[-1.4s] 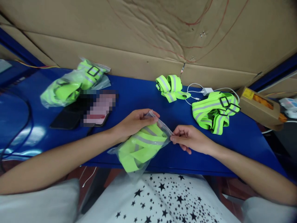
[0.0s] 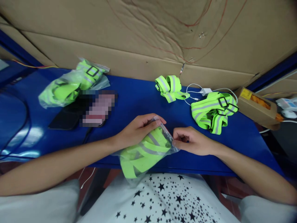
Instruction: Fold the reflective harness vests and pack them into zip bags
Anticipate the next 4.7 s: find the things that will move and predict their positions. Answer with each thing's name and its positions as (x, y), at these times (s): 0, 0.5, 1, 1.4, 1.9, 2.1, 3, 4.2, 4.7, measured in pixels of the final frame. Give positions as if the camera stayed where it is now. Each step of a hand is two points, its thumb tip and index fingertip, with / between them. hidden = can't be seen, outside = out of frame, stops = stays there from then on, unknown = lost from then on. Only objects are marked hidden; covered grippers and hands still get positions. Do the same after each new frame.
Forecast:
zip bag with folded neon vest: (146, 152) (146, 152) (148, 158) (146, 164) (147, 166) (147, 164) (151, 163) (148, 166) (148, 165)
left hand: (163, 121)/(166, 124) (164, 122)/(167, 125) (167, 149)/(171, 126) (166, 161)/(174, 128) (166, 164)/(169, 142) (165, 163)/(173, 130) (167, 146)/(169, 136) (165, 149)/(166, 147) (165, 146)/(166, 145)
right hand: (172, 144)/(178, 145) (174, 150)/(181, 152) (171, 149)/(177, 150) (169, 150)/(175, 149) (169, 152)/(174, 149) (168, 151)/(173, 150) (169, 140)/(171, 138) (170, 146)/(175, 146) (171, 142)/(176, 144)

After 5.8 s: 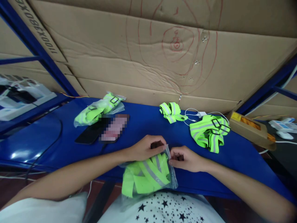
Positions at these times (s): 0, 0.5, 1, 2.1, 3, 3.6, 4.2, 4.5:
zip bag with folded neon vest: (148, 174) (148, 173) (147, 175) (147, 180) (147, 167) (148, 164) (150, 162) (149, 161)
left hand: (167, 148)/(166, 149) (167, 146)/(164, 147) (167, 149)/(164, 151) (168, 157)/(168, 158) (165, 143)/(162, 144) (164, 139)/(161, 141) (162, 135)/(160, 137) (163, 135)/(160, 137)
right hand: (168, 163)/(174, 163) (168, 161)/(172, 162) (168, 163)/(171, 163) (168, 163)/(172, 163) (170, 157)/(177, 161) (171, 155)/(177, 159) (173, 154)/(176, 155) (173, 153)/(176, 153)

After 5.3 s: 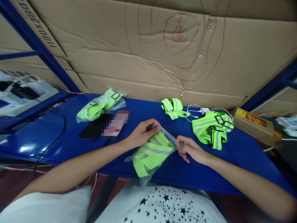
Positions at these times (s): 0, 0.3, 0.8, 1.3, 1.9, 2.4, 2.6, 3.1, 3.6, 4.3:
zip bag with folded neon vest: (152, 154) (152, 154) (152, 153) (156, 151) (158, 152) (154, 116) (144, 97) (141, 96) stops
neon reflective harness vest: (173, 108) (173, 108) (173, 108) (173, 108) (173, 108) (173, 108) (173, 108) (173, 108) (177, 110) (165, 143)
left hand: (163, 128)/(160, 130) (162, 127)/(160, 129) (162, 127)/(160, 129) (162, 125)/(159, 127) (162, 126)/(160, 127) (148, 98)/(146, 99) (137, 82)/(135, 85) (152, 98)/(155, 88) (166, 112)/(180, 106) (154, 123)/(163, 116)
right hand: (177, 148)/(179, 148) (179, 149)/(179, 147) (178, 147)/(179, 146) (179, 140)/(181, 141) (180, 140)/(182, 142) (179, 138)/(181, 136) (178, 137)/(180, 137) (176, 139)/(179, 140) (176, 141)/(178, 141) (186, 149)/(184, 147)

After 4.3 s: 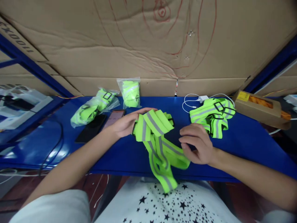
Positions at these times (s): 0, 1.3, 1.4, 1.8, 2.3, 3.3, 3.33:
neon reflective harness vest: (159, 139) (153, 151) (153, 151) (153, 149) (153, 151) stops
left hand: (146, 119)/(156, 111) (139, 128)/(155, 117) (143, 135)/(160, 124) (145, 115)/(149, 110) (147, 117)/(153, 117) (155, 130)/(160, 122) (155, 130)/(159, 122)
right hand: (182, 143)/(178, 142) (173, 120)/(169, 112) (171, 125)/(166, 115) (172, 117)/(173, 107) (167, 131)/(160, 120) (168, 126)/(175, 132) (167, 126)/(172, 131)

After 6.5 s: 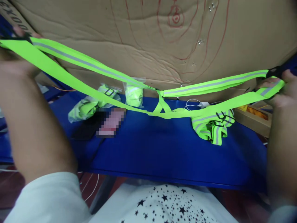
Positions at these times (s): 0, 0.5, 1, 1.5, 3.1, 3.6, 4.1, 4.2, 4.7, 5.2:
neon reflective harness vest: (160, 102) (165, 112) (169, 121) (172, 121) (172, 82) (196, 96) (140, 143) (141, 149) (139, 151) (140, 153)
right hand: (278, 94)/(282, 75) (216, 87)/(213, 76) (186, 122)/(174, 109) (187, 121)/(178, 106) unknown

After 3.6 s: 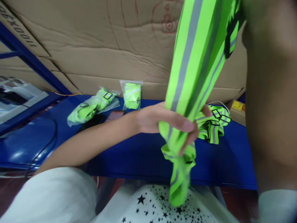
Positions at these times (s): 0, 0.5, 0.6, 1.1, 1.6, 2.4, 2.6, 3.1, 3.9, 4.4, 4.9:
neon reflective harness vest: (188, 96) (138, 143) (139, 149) (138, 152) (138, 153) (134, 154) (133, 154) (134, 157) (133, 161) (141, 159) (142, 159)
left hand: (193, 129)/(210, 116) (129, 160)/(136, 165) (130, 165)/(129, 168) (168, 125)/(165, 124) (174, 135)/(170, 125) (153, 139)/(152, 126) (151, 140)/(155, 124) (154, 151)/(157, 141) (171, 146)/(174, 132) (178, 132)/(179, 120) (179, 134)/(179, 122)

